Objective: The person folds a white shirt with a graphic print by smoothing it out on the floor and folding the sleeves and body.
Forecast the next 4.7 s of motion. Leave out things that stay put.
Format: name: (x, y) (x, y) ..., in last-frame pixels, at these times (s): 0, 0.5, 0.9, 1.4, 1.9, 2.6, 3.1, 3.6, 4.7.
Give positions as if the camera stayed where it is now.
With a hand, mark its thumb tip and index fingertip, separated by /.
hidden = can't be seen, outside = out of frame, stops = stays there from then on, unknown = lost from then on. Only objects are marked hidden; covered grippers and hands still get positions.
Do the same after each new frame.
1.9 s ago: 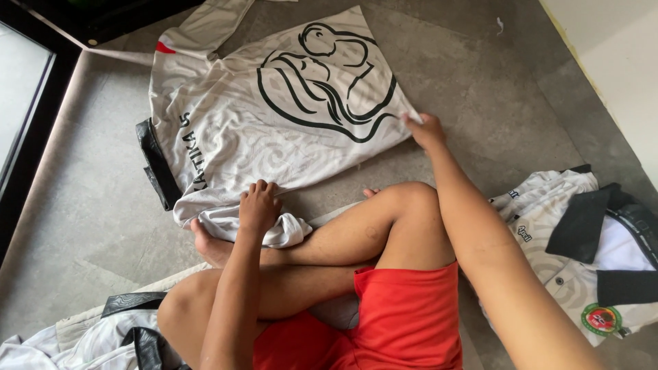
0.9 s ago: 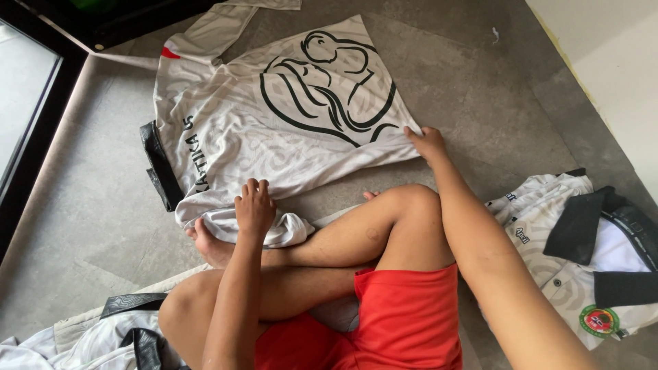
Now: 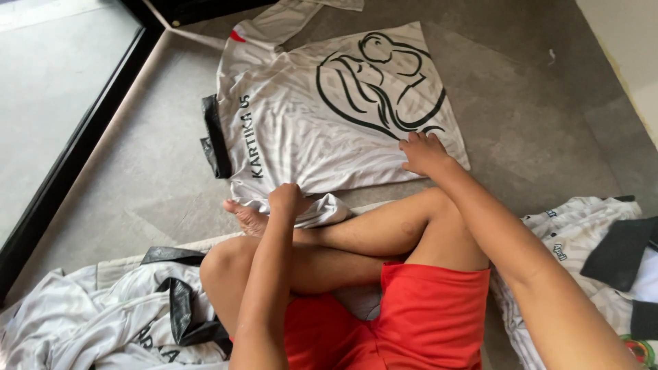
white long-sleeved shirt with black graphic print: (324, 108) (324, 108) (320, 98) (324, 77) (322, 78) (330, 84) (332, 83) (329, 72) (332, 85)
left hand: (309, 197)/(297, 196) (298, 165)/(285, 152) (283, 130)/(265, 112) (276, 90)/(258, 76) (260, 161)/(248, 176) (269, 164)/(262, 178) (251, 172)/(249, 181) (317, 163)/(315, 148) (254, 170)/(250, 182)
right hand: (405, 163)/(404, 149) (388, 164)/(386, 145) (358, 117)/(371, 95) (355, 75)/(362, 49) (326, 201)/(333, 195) (324, 188)/(315, 199) (345, 176)/(347, 174) (452, 122)/(463, 126) (333, 166)/(331, 153)

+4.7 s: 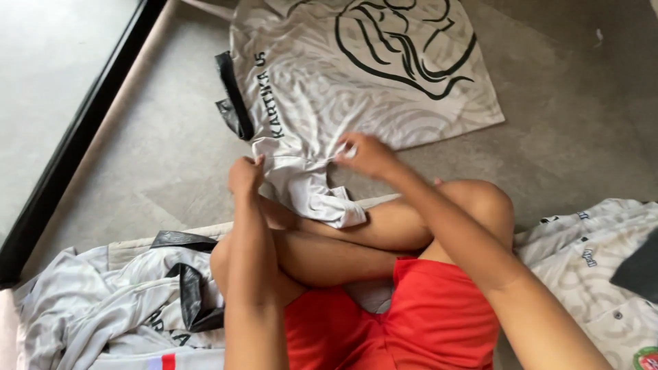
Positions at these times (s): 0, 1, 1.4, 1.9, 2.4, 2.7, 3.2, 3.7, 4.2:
white long-sleeved shirt with black graphic print: (344, 64) (333, 65) (331, 60) (330, 54) (345, 57) (348, 64) (346, 59) (344, 63) (339, 65)
left hand: (260, 154)/(255, 166) (254, 136)/(253, 148) (238, 130)/(241, 139) (250, 131)/(228, 131) (319, 165)/(312, 153) (308, 173)/(296, 159) (281, 161)/(269, 161) (266, 163)/(262, 153) (263, 168)/(264, 170)
right hand: (343, 155)/(342, 140) (291, 191)/(291, 178) (278, 191)/(279, 190) (302, 182)/(297, 172) (393, 148)/(389, 137) (390, 155)/(385, 149) (341, 200)/(343, 191) (359, 158)/(356, 146) (366, 159)/(363, 153)

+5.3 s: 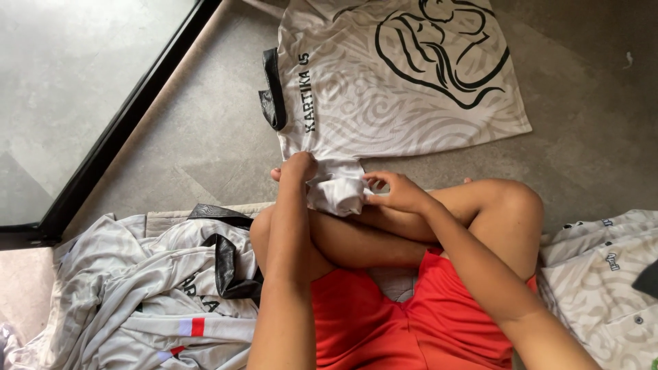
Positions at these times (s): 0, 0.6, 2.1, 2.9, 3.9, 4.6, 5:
white long-sleeved shirt with black graphic print: (380, 68) (370, 67) (376, 62) (378, 65) (378, 65) (378, 66) (377, 82)
left hand: (311, 164)/(308, 165) (302, 169)/(302, 165) (296, 161)/(292, 157) (294, 162)/(291, 157) (297, 158)/(293, 155) (303, 153)/(302, 152) (297, 159)/(289, 153)
right hand: (367, 201)/(362, 176) (338, 154)/(334, 144) (363, 159)/(365, 157) (369, 157)/(370, 156) (367, 148)/(369, 153) (370, 160)/(378, 142) (394, 173)/(398, 166)

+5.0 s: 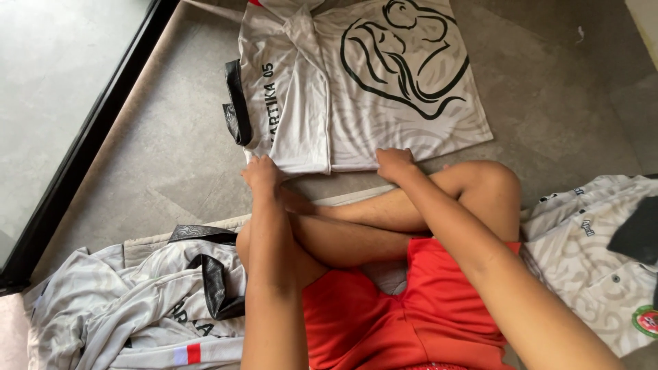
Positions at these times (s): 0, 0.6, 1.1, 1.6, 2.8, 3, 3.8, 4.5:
white long-sleeved shirt with black graphic print: (347, 82) (341, 109) (335, 91) (335, 74) (341, 87) (338, 87) (349, 75) (343, 64)
left hand: (277, 168)/(267, 163) (280, 166)/(275, 159) (271, 172)/(259, 169) (266, 151)/(260, 158) (363, 168)/(365, 153) (362, 174)/(362, 167) (294, 153)/(284, 142) (324, 151)/(301, 131)
right hand: (375, 171)/(378, 163) (305, 148)/(303, 142) (327, 179)/(322, 162) (345, 163)/(344, 144) (486, 141)/(495, 142) (483, 139)/(487, 140) (357, 133)/(355, 121) (318, 49)/(322, 27)

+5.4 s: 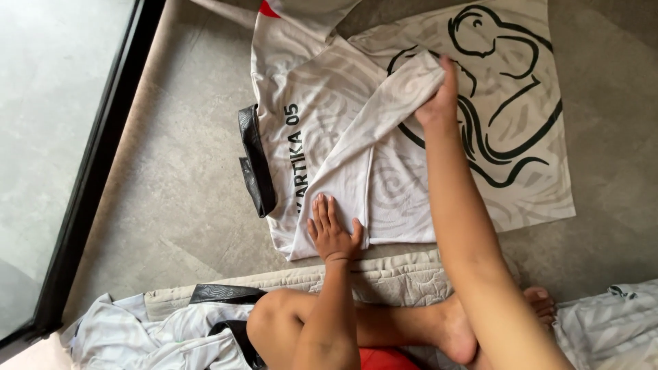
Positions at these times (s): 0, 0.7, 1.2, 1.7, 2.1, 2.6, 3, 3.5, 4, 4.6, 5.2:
white long-sleeved shirt with black graphic print: (389, 125) (385, 135) (386, 140) (387, 146) (387, 147) (389, 151) (388, 142) stops
left hand: (355, 222)/(329, 199) (354, 224)/(330, 209) (350, 238)/(347, 232) (353, 243)/(351, 244) (360, 259)/(357, 256) (370, 265)/(366, 252) (394, 213)/(393, 205) (403, 194)/(399, 194) (394, 246)/(393, 239) (354, 259)/(352, 251) (354, 254)/(355, 250)
right hand: (442, 61)/(423, 57) (491, 158)/(489, 162) (527, 187)/(526, 189) (547, 202)/(543, 202) (544, 200)/(545, 198) (458, 214)/(458, 201) (541, 176)/(552, 172) (543, 179)/(542, 178) (484, 222)/(490, 215) (517, 228)/(519, 222) (526, 224)/(519, 216)

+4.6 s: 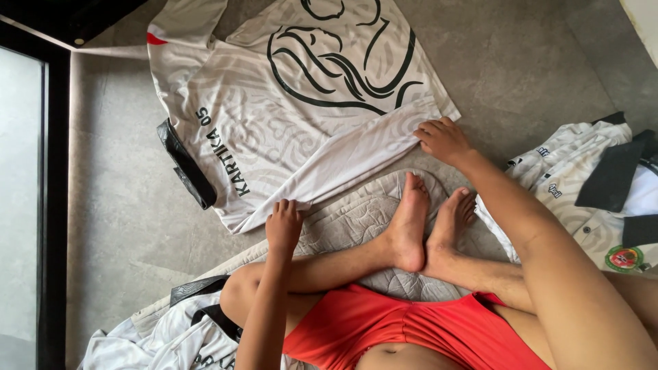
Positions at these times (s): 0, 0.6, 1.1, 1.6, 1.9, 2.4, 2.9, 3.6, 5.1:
white long-sleeved shirt with black graphic print: (284, 107) (286, 106) (288, 108) (294, 117) (293, 114) (290, 109) (290, 109) (288, 104) (291, 126)
left hand: (297, 215)/(294, 209) (296, 211)/(294, 206) (293, 210)/(289, 204) (275, 186)/(277, 183) (253, 170)/(247, 153) (290, 188)/(279, 177) (306, 177)/(292, 164) (305, 178)/(291, 164) (263, 203)/(247, 185)
right hand: (421, 141)/(420, 135) (428, 135)/(419, 131) (422, 136)/(423, 134) (408, 114)/(407, 112) (398, 88)/(397, 68) (436, 112)/(447, 108) (445, 102)/(448, 98) (418, 96)/(432, 78) (372, 140)/(372, 116)

